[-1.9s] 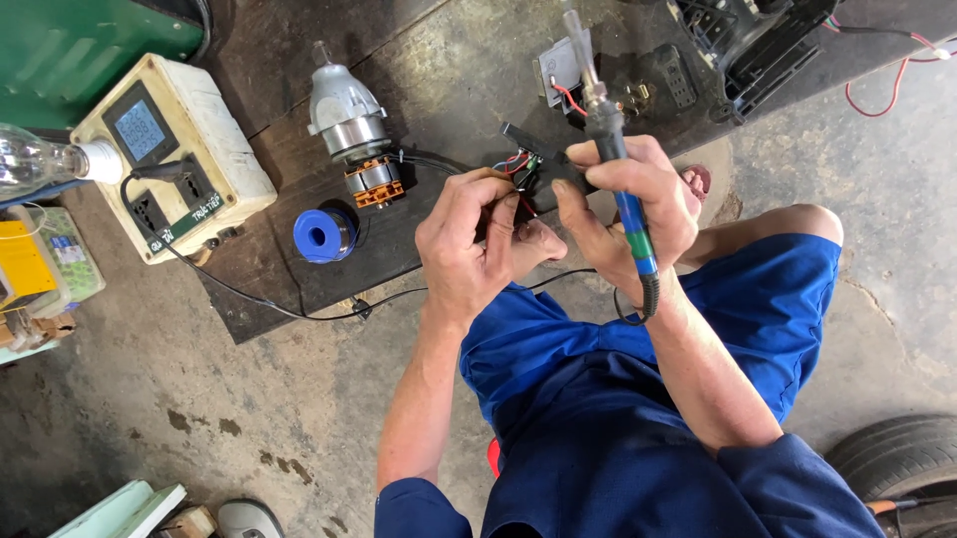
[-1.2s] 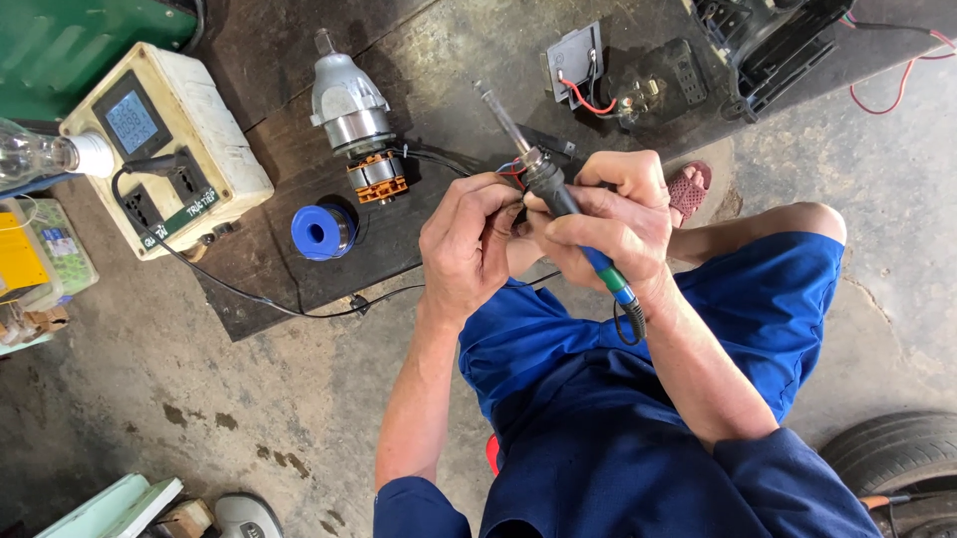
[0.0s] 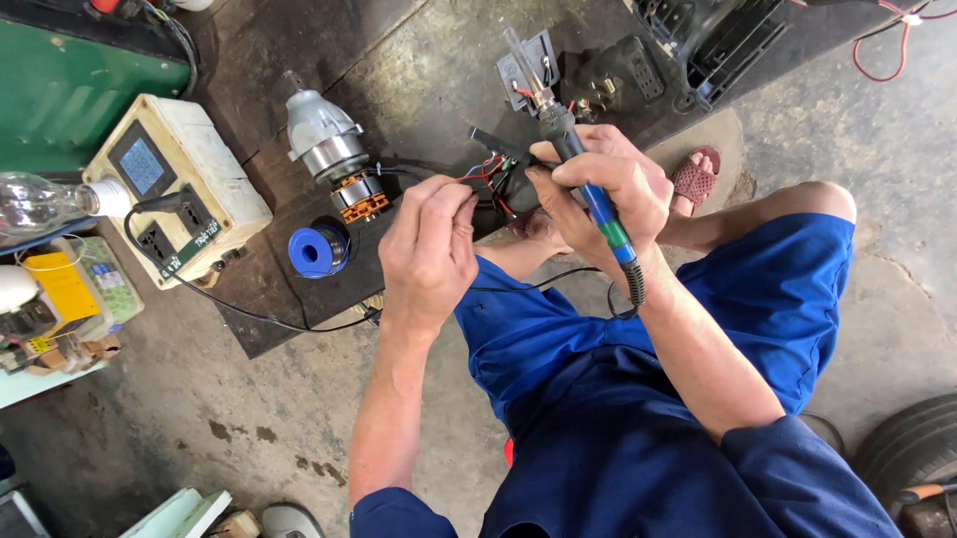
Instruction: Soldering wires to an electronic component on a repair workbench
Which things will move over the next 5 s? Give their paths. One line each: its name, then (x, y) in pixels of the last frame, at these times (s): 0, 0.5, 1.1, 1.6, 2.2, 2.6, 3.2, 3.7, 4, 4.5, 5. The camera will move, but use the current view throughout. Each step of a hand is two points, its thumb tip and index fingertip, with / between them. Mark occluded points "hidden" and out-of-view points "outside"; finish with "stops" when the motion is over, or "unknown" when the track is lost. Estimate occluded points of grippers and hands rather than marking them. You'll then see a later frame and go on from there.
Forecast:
blue-handled soldering iron: (571, 152) (567, 157) (634, 203) (655, 289) (594, 259) stops
left hand: (466, 194)/(468, 191) (489, 190)/(490, 206) (482, 181)/(492, 197) (491, 180)/(493, 160) (489, 176)/(495, 180) (499, 184)/(494, 184) (497, 184)/(495, 185) (498, 185)/(496, 189) (498, 185)/(496, 189) (501, 185)/(498, 189) (506, 185)/(499, 182)
right hand: (535, 162)/(561, 174) (529, 166)/(548, 174) (632, 218)/(636, 230) (665, 292)/(666, 285) (583, 255)/(599, 256) (577, 248)/(591, 242) (583, 246)/(593, 244) stops

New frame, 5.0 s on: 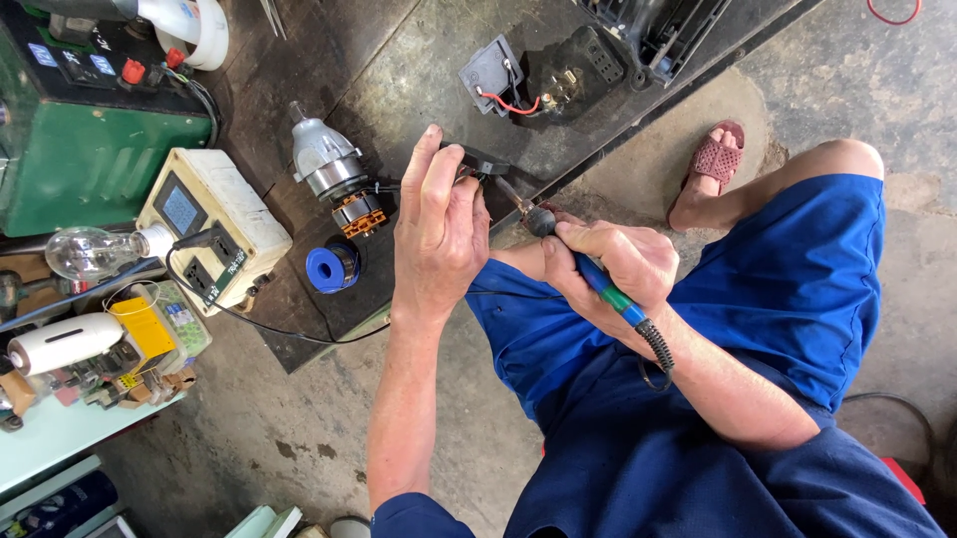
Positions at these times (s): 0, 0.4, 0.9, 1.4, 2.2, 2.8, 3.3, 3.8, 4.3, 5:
blue-handled soldering iron: (562, 241) (563, 241) (569, 242) (565, 238) (565, 238) (619, 271) (699, 254) (728, 244) (729, 244) (584, 163)
right hand: (554, 236)/(566, 236) (553, 235)/(567, 234) (560, 235)/(573, 231) (553, 229)/(567, 222) (554, 230)/(567, 229) (611, 267)/(622, 258) (706, 258)/(731, 244) (752, 256)/(764, 241) (749, 253)/(760, 238) (547, 179)/(561, 170)

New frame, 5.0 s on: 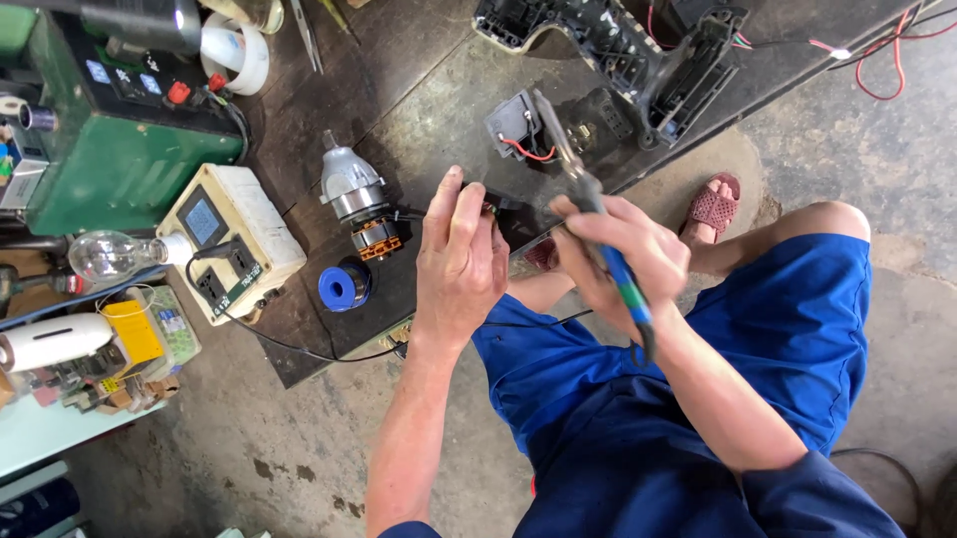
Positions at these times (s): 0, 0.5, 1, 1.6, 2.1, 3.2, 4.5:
blue-handled soldering iron: (592, 212) (538, 199) (545, 187) (532, 184) (667, 189) (687, 263) (724, 240)
black control module with colored wires: (496, 203) (495, 210) (490, 198) (490, 183) (474, 195) (493, 171) (493, 171)
gray plastic terminal plate: (511, 124) (511, 124) (511, 124) (511, 124) (511, 124) (511, 124) (561, 214)
black adapter with small bulb and red wire: (597, 121) (597, 121) (597, 121) (597, 121) (597, 121) (597, 121) (622, 123)
left hand: (494, 223)/(488, 216) (487, 221)/(482, 207) (443, 260)/(434, 253) (444, 273)/(421, 267) (474, 252)/(473, 245) (473, 153)/(475, 103) (606, 216)/(561, 196)
right hand: (557, 223)/(570, 217) (508, 213)/(516, 207) (502, 208)/(532, 206) (507, 192)/(516, 200) (626, 198)/(642, 208) (692, 278)/(683, 241) (724, 274)/(706, 249)

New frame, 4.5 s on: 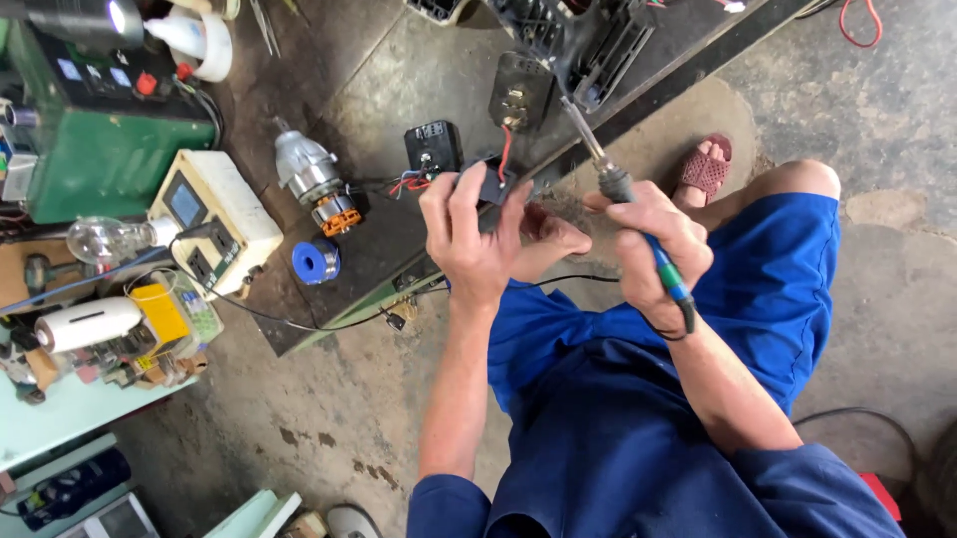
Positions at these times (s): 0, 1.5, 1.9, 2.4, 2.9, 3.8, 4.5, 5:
blue-handled soldering iron: (627, 200) (579, 243) (581, 239) (579, 230) (584, 223) (603, 234) (594, 215) (567, 215)
gray plastic terminal plate: (490, 182) (472, 189) (471, 190) (476, 176) (481, 167) (492, 173) (478, 167) (478, 169)
left hand: (528, 183)/(482, 165) (492, 202)/(449, 186) (494, 201)/(453, 189) (506, 185)/(460, 173) (471, 175)/(457, 151) (477, 153)/(498, 137) (502, 193)/(464, 143) (494, 189)/(456, 157)
right hand: (625, 233)/(613, 210) (577, 245)/(575, 225) (575, 240)/(572, 218) (574, 230)/(572, 215) (582, 221)/(577, 209) (597, 232)/(596, 216) (592, 212)/(588, 197) (570, 208)/(568, 197)

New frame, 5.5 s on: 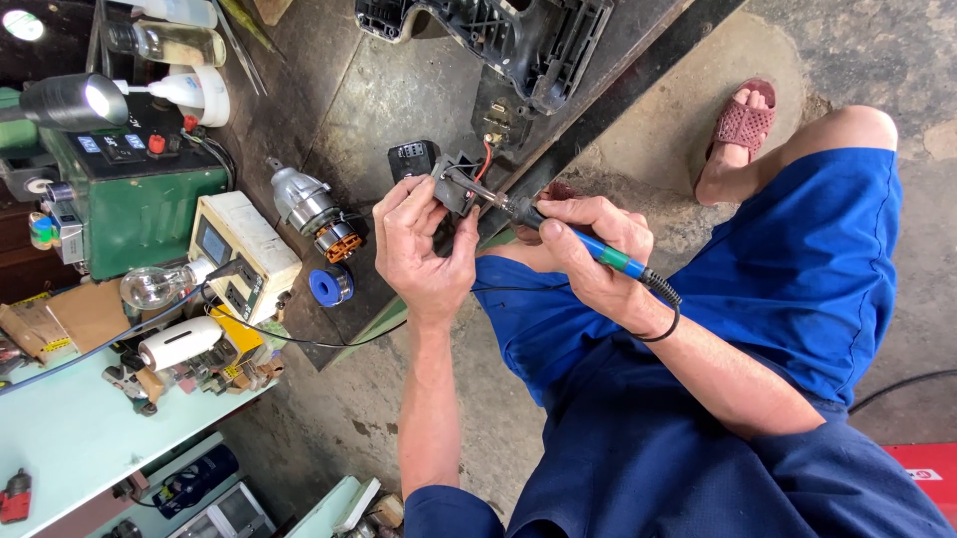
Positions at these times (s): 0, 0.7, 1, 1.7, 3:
blue-handled soldering iron: (547, 224) (549, 229) (557, 233) (461, 187) (588, 213)
gray plastic terminal plate: (455, 185) (451, 196) (434, 209) (398, 250) hidden
left hand: (470, 205)/(425, 183) (466, 209)/(425, 186) (450, 229)/(403, 204) (412, 265)/(367, 252) (483, 130)/(444, 102)
right hand: (547, 212)/(551, 204) (550, 226)/(549, 214) (572, 234)/(564, 216) (461, 192)/(440, 204) (554, 238)/(585, 235)

